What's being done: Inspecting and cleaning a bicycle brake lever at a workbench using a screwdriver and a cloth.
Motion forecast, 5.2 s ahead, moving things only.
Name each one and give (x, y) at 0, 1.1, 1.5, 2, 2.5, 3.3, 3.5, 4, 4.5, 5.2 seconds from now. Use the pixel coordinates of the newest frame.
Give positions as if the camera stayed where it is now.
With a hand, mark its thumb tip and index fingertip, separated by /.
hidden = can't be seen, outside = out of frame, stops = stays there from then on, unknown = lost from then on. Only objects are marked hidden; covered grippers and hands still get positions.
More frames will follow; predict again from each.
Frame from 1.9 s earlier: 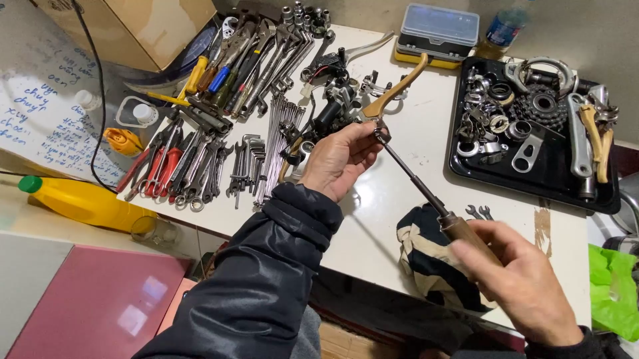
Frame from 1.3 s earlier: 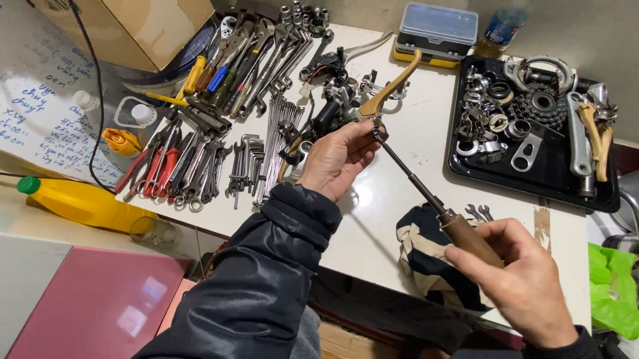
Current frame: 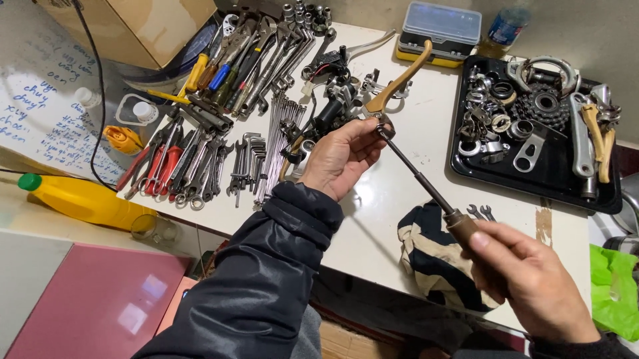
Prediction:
right hand: (478, 241)/(459, 226) (466, 257)/(468, 243) (490, 231)/(459, 231) (485, 236)/(465, 249) (480, 239)/(459, 242) (485, 244)/(475, 252) (483, 240)/(462, 234) (486, 241)/(466, 232) (479, 245)/(462, 234) (446, 261)/(467, 228)

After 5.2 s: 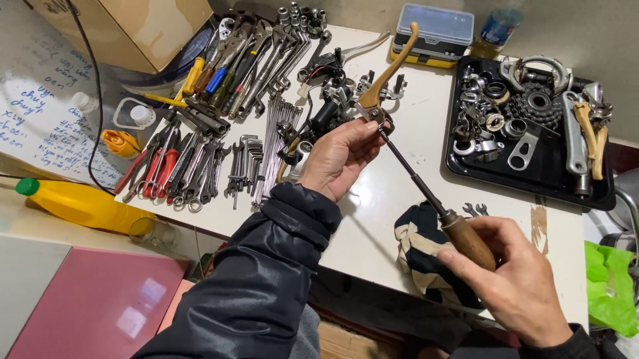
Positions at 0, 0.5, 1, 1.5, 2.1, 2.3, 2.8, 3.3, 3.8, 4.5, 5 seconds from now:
brake lever with tan handle: (372, 96) (373, 95) (375, 94) (376, 93) (375, 94) (377, 95) (381, 91) (387, 88) (383, 92) (388, 90) (389, 86)
wooden-handled screwdriver: (446, 216) (447, 216) (449, 217) (446, 221) (448, 220) (449, 224) (446, 225) (449, 227) (446, 228) (455, 233) (455, 228)
left hand: (370, 127)/(375, 126) (370, 127)/(373, 126) (372, 129)/(375, 124) (374, 129)/(376, 122) (372, 130)/(375, 123) (373, 131)/(376, 124) (375, 130)/(381, 122) (381, 128)/(386, 117) (380, 127)/(366, 120) (386, 128)/(388, 117) (386, 125)/(387, 113)
right hand: (444, 260)/(465, 227) (452, 258)/(460, 225) (453, 261)/(466, 230) (466, 247)/(450, 228) (442, 263)/(465, 223) (474, 251)/(461, 260) (457, 256)/(456, 257) (452, 262)/(461, 250) (469, 243)/(444, 244) (485, 257)/(452, 256) (469, 258)/(463, 259)

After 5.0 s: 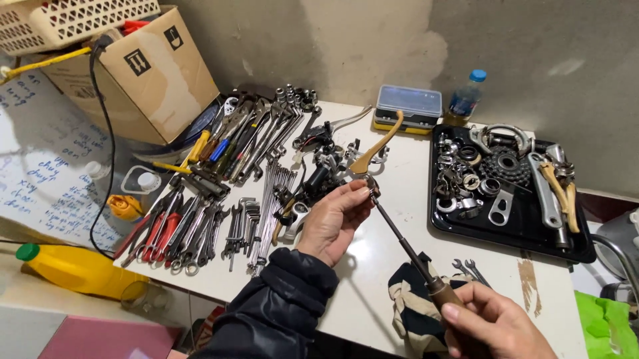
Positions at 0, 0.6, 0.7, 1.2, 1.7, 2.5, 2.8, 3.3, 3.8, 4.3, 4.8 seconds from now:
brake lever with tan handle: (363, 163) (363, 162) (362, 161) (359, 162) (353, 161) (357, 163) (350, 163) (373, 190) (418, 239) (452, 231) (440, 230)
wooden-handled screwdriver: (433, 283) (430, 281) (428, 282) (422, 281) (423, 276) (430, 281) (422, 276) (432, 290) (447, 285) stops
left hand: (363, 194)/(363, 183) (358, 192)/(363, 182) (357, 191)/(362, 182) (352, 191)/(358, 184) (350, 189)/(358, 180) (354, 189)/(360, 184) (349, 188)/(354, 183) (368, 206)/(362, 199) (404, 254)/(405, 239) (398, 228)/(392, 214) (433, 248)/(416, 248)
right hand: (450, 312)/(446, 314) (455, 302)/(432, 301) (454, 300)/(430, 298) (444, 301)/(425, 293) (432, 322)/(436, 288) (449, 304)/(433, 299) (439, 298)/(423, 299) (435, 309)/(441, 290) (449, 267)/(450, 239) (474, 262)/(474, 266) (455, 257)/(448, 269)

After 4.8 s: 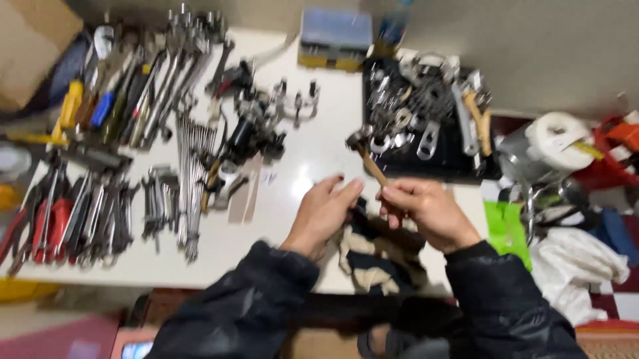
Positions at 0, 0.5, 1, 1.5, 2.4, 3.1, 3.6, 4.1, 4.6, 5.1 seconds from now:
brake lever with tan handle: (367, 162) (324, 168) (327, 186) (321, 184) (349, 188) (350, 188) (347, 188) (345, 187) (355, 189) (337, 186)
wooden-handled screwdriver: (372, 219) (367, 223) (368, 190) (314, 162) stops
black and beige striped cloth: (379, 254) (379, 254) (379, 254) (362, 243) (386, 184) (378, 187) (365, 191) (385, 188) (387, 200) (383, 188)
left hand: (362, 183)/(345, 182) (336, 172)/(308, 152) (336, 181)/(327, 174) (332, 180)/(324, 172) (360, 197)/(357, 175) (360, 194)/(353, 170) (347, 197)/(356, 170) (361, 195)/(353, 172) (362, 200)/(357, 176) (354, 189)/(351, 166)
right hand: (383, 188)/(377, 200) (370, 230)/(385, 208) (383, 208)/(386, 189) (368, 268)/(363, 238) (380, 170)/(374, 164) (390, 164)/(376, 171) (364, 187)/(355, 176) (410, 151)/(388, 169) (395, 157)/(379, 169) (401, 159)/(387, 166)

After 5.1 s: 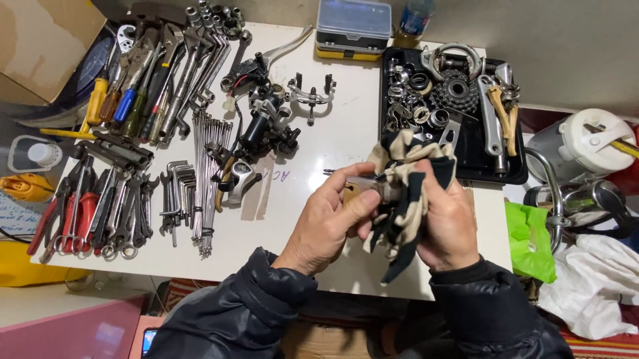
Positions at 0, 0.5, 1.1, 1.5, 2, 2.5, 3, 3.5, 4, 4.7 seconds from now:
brake lever with tan handle: (357, 189) (361, 192) (363, 193) (374, 206) (381, 218) (385, 220) (383, 217) (370, 210) (381, 214) (381, 212)
black and beige striped cloth: (407, 194) (403, 213) (412, 219) (406, 203) (409, 200) (400, 202) (418, 181) (416, 183) (417, 194) (411, 188)
left hand: (375, 195)/(373, 168) (379, 194)/(382, 197) (376, 191)/(385, 193) (392, 214)/(399, 196) (372, 222)/(397, 201) (380, 210)/(395, 209) (400, 236)/(390, 185) (391, 227)/(373, 172) (396, 230)/(383, 177) (397, 226)/(384, 177)
right hand: (429, 163)/(412, 170) (413, 168)/(397, 190) (419, 171)/(400, 183) (418, 177)/(407, 188) (415, 184)/(414, 180) (407, 187)/(407, 182) (429, 175)/(430, 172) (438, 172)/(419, 170) (420, 187)/(421, 169) (414, 189)/(411, 179)

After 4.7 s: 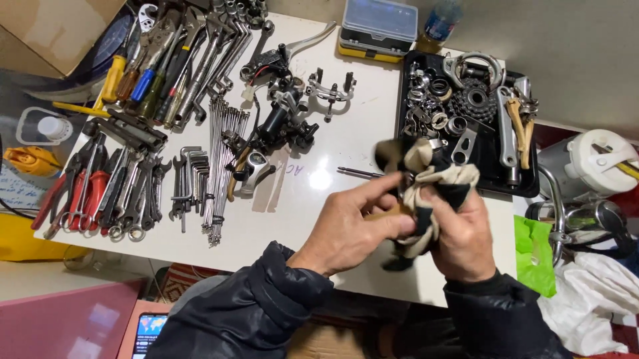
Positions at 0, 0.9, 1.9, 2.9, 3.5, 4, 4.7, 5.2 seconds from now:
brake lever with tan handle: (394, 211) (375, 200) (385, 202) (374, 202) (379, 197) (448, 154) (540, 116) (535, 110)
black and beige striped cloth: (424, 189) (435, 180) (435, 192) (406, 237) (433, 217) stops
left hand: (411, 226)/(398, 177) (370, 158)/(373, 201) (381, 173)/(391, 201) (374, 162)/(381, 192) (364, 165)/(392, 172) (381, 169)/(399, 180) (393, 188)/(408, 197) (399, 198)/(414, 209)
right hand: (427, 191)/(424, 180) (448, 171)/(433, 162) (462, 174)/(432, 178) (393, 220)/(401, 207) (393, 230)/(385, 239) (443, 188)/(439, 189) (533, 139)/(536, 149) (531, 132)/(533, 142)

